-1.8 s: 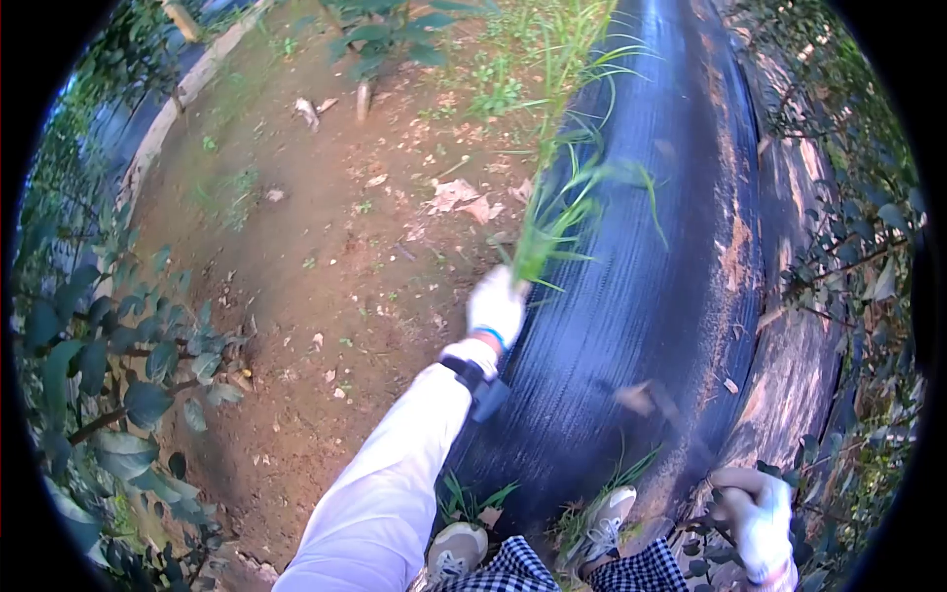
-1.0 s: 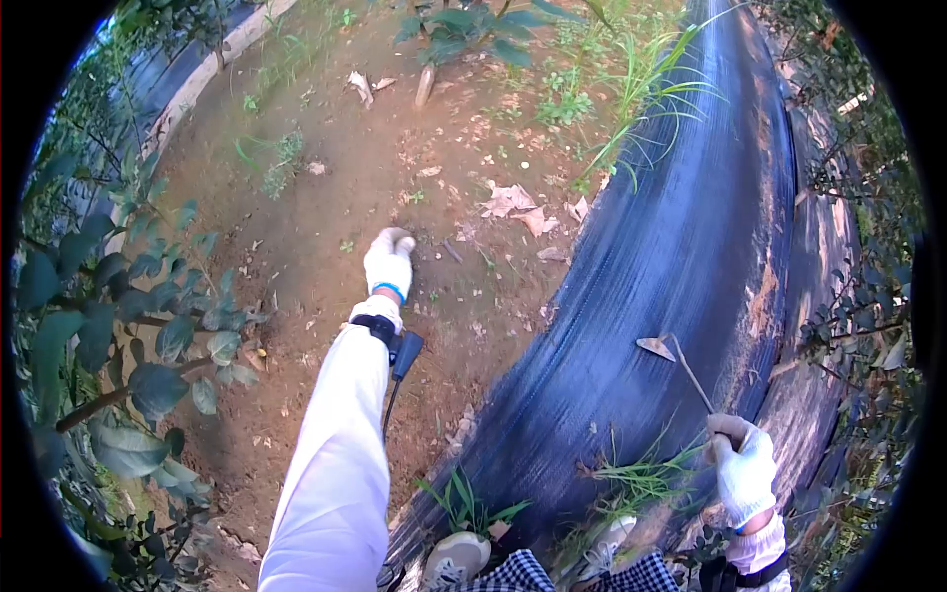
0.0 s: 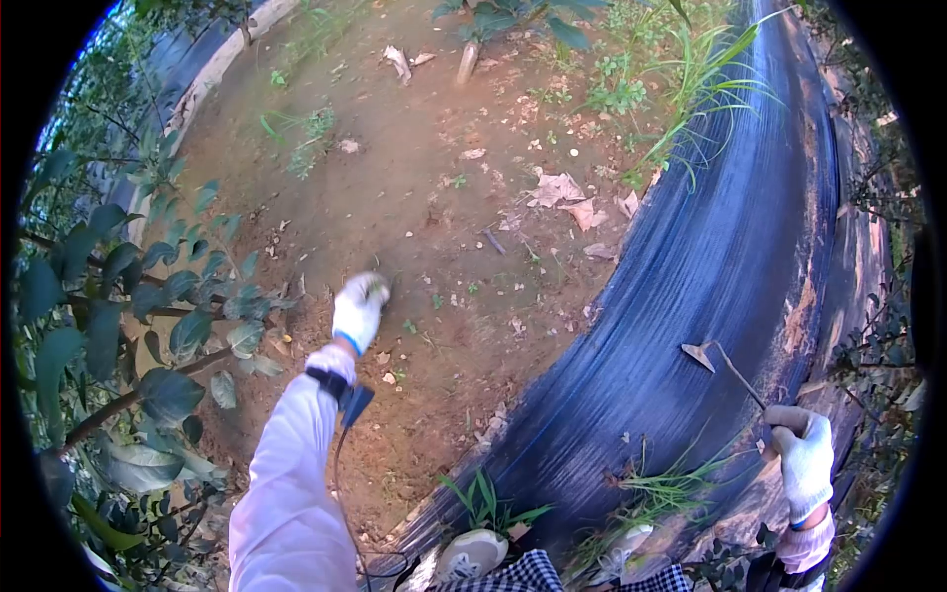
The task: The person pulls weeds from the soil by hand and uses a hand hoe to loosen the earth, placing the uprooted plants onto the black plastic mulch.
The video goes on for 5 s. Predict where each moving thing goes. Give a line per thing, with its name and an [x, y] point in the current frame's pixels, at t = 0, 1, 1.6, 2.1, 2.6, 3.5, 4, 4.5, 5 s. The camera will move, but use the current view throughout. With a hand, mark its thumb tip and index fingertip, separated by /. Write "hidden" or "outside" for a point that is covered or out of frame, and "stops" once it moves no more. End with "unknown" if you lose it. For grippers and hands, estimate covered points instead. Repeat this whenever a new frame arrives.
small hand hoe: [752, 391] [747, 395] [750, 398] [764, 379] [772, 372] [823, 371] [818, 314] [822, 303] [825, 301]
left hand: [384, 294]/[384, 284] [401, 269]/[390, 261] [402, 310]/[398, 303] [401, 354]/[394, 346] [468, 343]/[464, 334] [527, 343]/[508, 320] [458, 198]/[437, 180] [537, 169]/[535, 160] [534, 126]/[527, 121]
right hand: [782, 433]/[776, 418] [778, 439]/[769, 420] [781, 441]/[772, 421] [810, 405]/[797, 393] [817, 379]/[805, 368] [839, 395]/[830, 384] [842, 340]/[836, 333] [849, 326]/[841, 318] [851, 324]/[844, 317]

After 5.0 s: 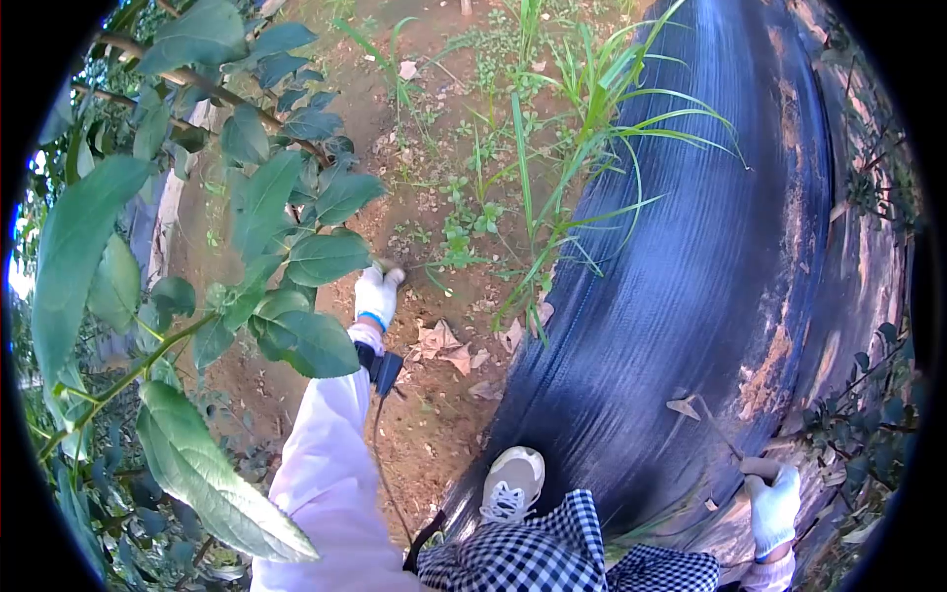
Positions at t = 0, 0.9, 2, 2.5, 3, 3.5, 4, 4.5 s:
small hand hoe: [729, 445] [734, 432] [738, 353] [738, 354] stops
bunch of leafy weeds and grass: [468, 234] [468, 234] [459, 208] [408, 183] [473, 212] [486, 204] [505, 201] [468, 216]
left hand: [402, 277]/[397, 269] [429, 240]/[423, 218] [433, 220]/[426, 204] [427, 203]/[424, 199] [451, 221]/[450, 206] [461, 214]/[466, 201] [479, 215]/[481, 203] [459, 246]/[449, 234]
right hand: [755, 480]/[752, 467] [765, 471]/[759, 458] [783, 397]/[778, 383] [779, 401]/[771, 387] stops

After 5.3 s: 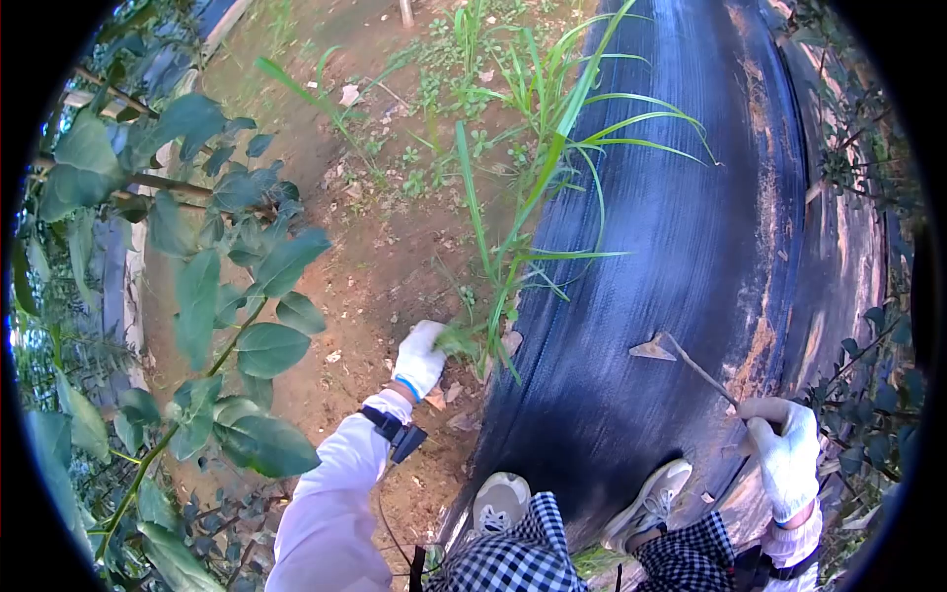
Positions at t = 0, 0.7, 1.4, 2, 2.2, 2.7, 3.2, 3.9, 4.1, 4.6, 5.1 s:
small hand hoe: [716, 385] [717, 390] [718, 389] [723, 391] [725, 391] [814, 332] [795, 275] [819, 234] [809, 232] [776, 186] [761, 181]
bunch of leafy weeds and grass: [463, 337] [534, 299] [462, 266] [524, 232] [555, 273] [744, 336] stops
left hand: [447, 349]/[447, 330] [506, 308]/[510, 295] [467, 293]/[466, 274] [505, 269]/[500, 245] [522, 276]/[518, 263] [502, 306]/[489, 262] [576, 351]/[580, 313] [484, 342]/[456, 318] [459, 267]/[443, 260] [377, 234]/[344, 237] [380, 203]/[364, 199]
right hand: [761, 425]/[751, 413] [758, 430]/[746, 418] [757, 426]/[747, 414] [758, 428]/[748, 416] [767, 425]/[756, 413] [848, 383]/[839, 366] [829, 303]/[812, 295] [838, 236]/[821, 235] [833, 239]/[818, 240] [815, 198]/[804, 198] [811, 195]/[799, 192]

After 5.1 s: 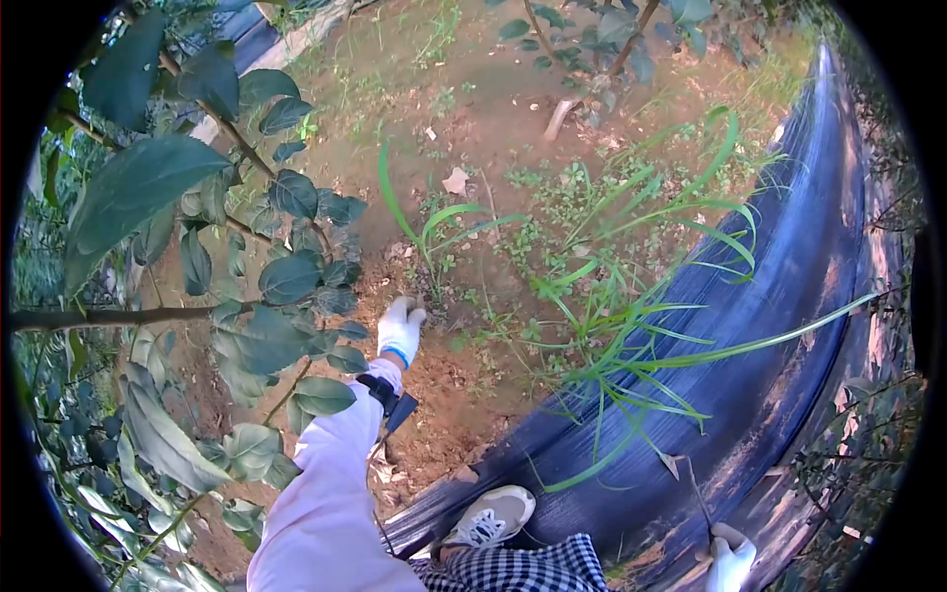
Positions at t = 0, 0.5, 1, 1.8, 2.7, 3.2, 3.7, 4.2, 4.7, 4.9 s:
bunch of broad grass blades and small weeds: [425, 249] [463, 244] [489, 260] [412, 282] [385, 296] [444, 316] [494, 330] [473, 305] [495, 313] [527, 319]
left hand: [427, 314]/[416, 298] [413, 277]/[406, 267] [445, 279]/[446, 277] [424, 294]/[420, 283] [400, 329]/[393, 312] [441, 346]/[438, 324] [467, 332]/[468, 319] [465, 320]/[460, 305] [482, 327]/[477, 302] [498, 327]/[498, 311]

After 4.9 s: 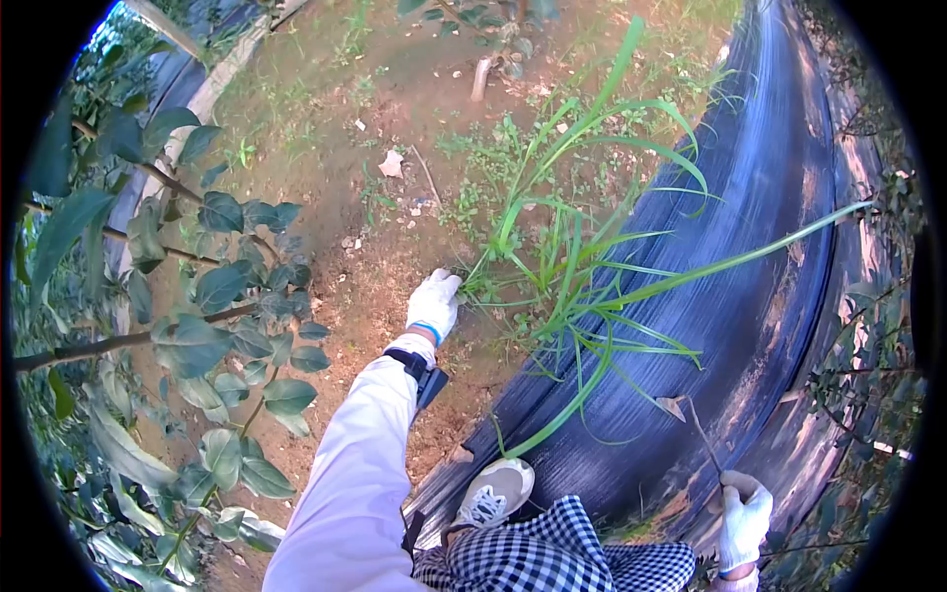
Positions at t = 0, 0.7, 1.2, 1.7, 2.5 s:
bunch of broad grass blades and small weeds: [473, 281] [476, 281] [505, 285] [461, 343] [478, 332]
left hand: [457, 298]/[455, 282] [461, 298]/[461, 271] [488, 301]/[489, 279] [457, 372]/[448, 328] [456, 342]/[456, 326]

